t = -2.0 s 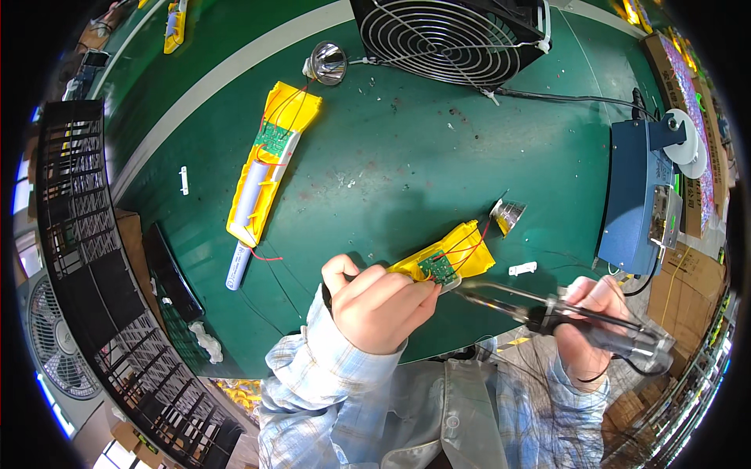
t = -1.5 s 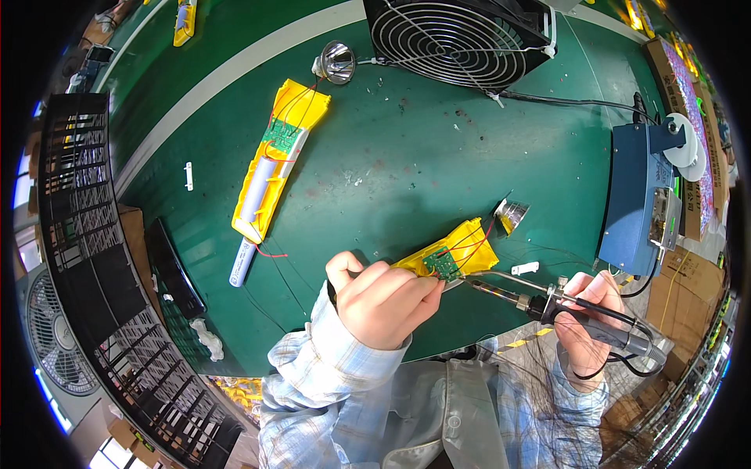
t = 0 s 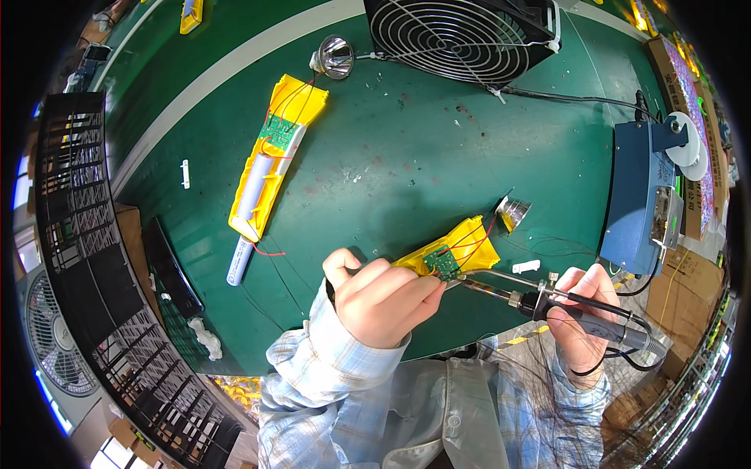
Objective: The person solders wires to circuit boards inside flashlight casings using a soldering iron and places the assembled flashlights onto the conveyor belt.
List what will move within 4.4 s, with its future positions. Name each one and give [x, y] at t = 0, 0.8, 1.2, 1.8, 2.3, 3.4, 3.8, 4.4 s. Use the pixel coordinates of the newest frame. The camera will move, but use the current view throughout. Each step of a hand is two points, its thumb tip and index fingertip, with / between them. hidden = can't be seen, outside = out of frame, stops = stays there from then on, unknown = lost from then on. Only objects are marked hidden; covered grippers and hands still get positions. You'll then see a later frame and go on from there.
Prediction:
soldering iron: [566, 314] [563, 322] [575, 318] [584, 332] [629, 343] [608, 329] [603, 348] [576, 349]
yellow flashlight casing: [437, 260] [437, 261] [439, 261] [440, 270] [311, 24] outside stops
yellow flashlight casing: hidden hidden hidden hidden hidden outside [440, 279] [462, 336]
left hand: [428, 292]/[426, 290] [427, 292]/[426, 291] [428, 292]/[428, 289] [422, 301]/[416, 275] [339, 117]/[276, 66] [213, 3]/[205, 14] [344, 288]/[308, 221] [416, 343]/[418, 310]
right hand: [547, 312]/[574, 304] [541, 317]/[561, 315] [557, 315]/[584, 307] [578, 330]/[600, 321] [631, 347]/[634, 337] [609, 314]/[610, 316] [607, 346]/[611, 344] [579, 351]/[588, 342]

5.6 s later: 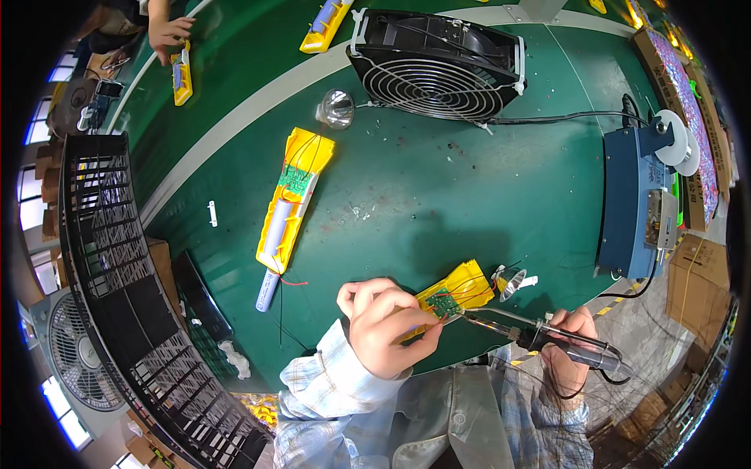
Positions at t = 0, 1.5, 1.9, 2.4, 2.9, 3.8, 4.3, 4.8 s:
soldering iron: [552, 341] [535, 356] [527, 369] [531, 375] [565, 374] [541, 359] [534, 358] [529, 368]
right hand: [542, 346]/[565, 336] [512, 354]/[540, 353] [491, 375]/[530, 364] [501, 370]/[531, 366] [555, 381]/[580, 369] [524, 355]/[553, 353] [520, 362]/[550, 353] [511, 377]/[543, 363]

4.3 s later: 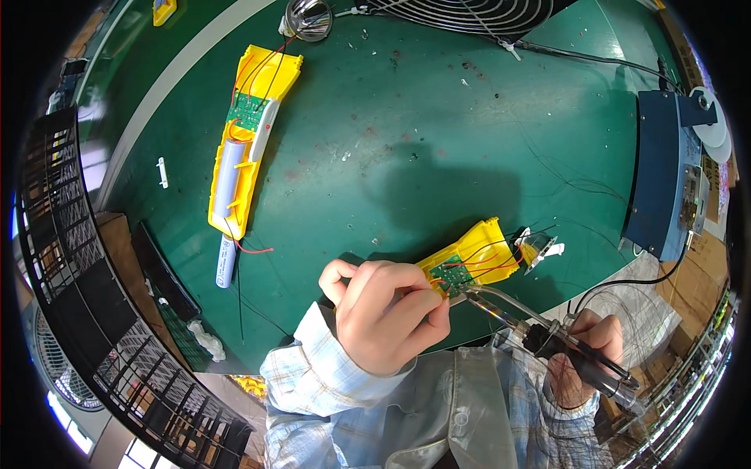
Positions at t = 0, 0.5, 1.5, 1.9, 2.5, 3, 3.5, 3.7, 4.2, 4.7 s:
soldering iron: [561, 349] [554, 361] [573, 373] [582, 381] [574, 384] [582, 360] [571, 352] [569, 351] stops
left hand: [430, 306]/[431, 304] [429, 308]/[431, 306] [433, 304]/[433, 302] [331, 353]/[341, 350] [410, 353]/[411, 345] [436, 306]/[444, 306] [433, 298]/[436, 301] stops
right hand: [545, 355]/[577, 342] [533, 372]/[570, 356] [565, 382]/[593, 370] [573, 391]/[594, 378] [585, 386]/[598, 374] [577, 369]/[602, 355] [567, 362]/[587, 350] [561, 359]/[584, 348] [557, 356]/[576, 346] [552, 358]/[585, 351]

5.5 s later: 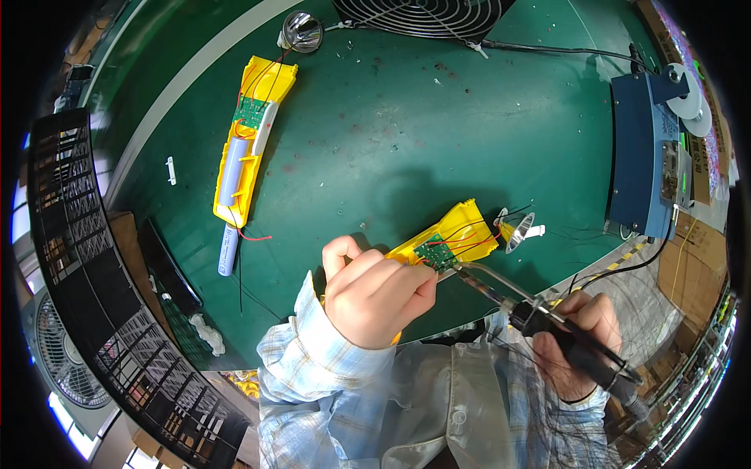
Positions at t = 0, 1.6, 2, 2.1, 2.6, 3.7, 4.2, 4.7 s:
soldering iron: [552, 334] [549, 338] [567, 331] [561, 329] [555, 327] [545, 348] [539, 349] [565, 337]
right hand: [529, 340]/[566, 334] [519, 336]/[560, 336] [544, 331]/[577, 326] [542, 327]/[575, 325] [536, 325]/[563, 325] [507, 352]/[547, 343] [504, 347]/[552, 349] [548, 338]/[580, 330]

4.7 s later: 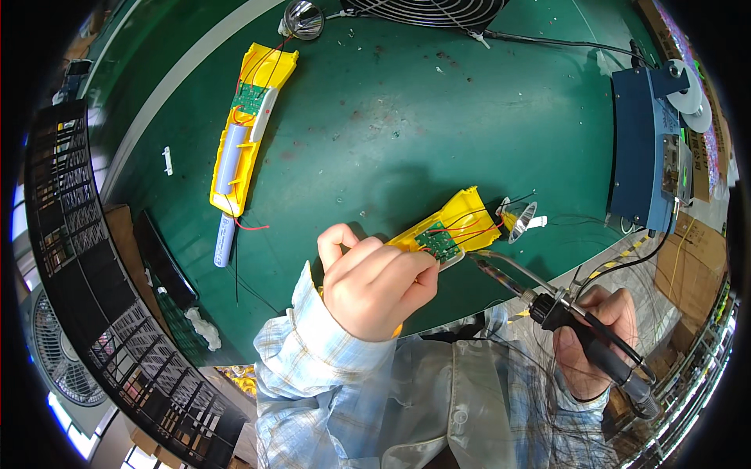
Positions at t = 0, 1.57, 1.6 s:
soldering iron: [569, 327] [604, 272] [605, 272]
yellow flashlight casing: [429, 239] outside outside
left hand: [415, 267]/[420, 271] outside outside
right hand: [553, 328]/[584, 321] [592, 282]/[602, 263] [591, 281]/[603, 261]

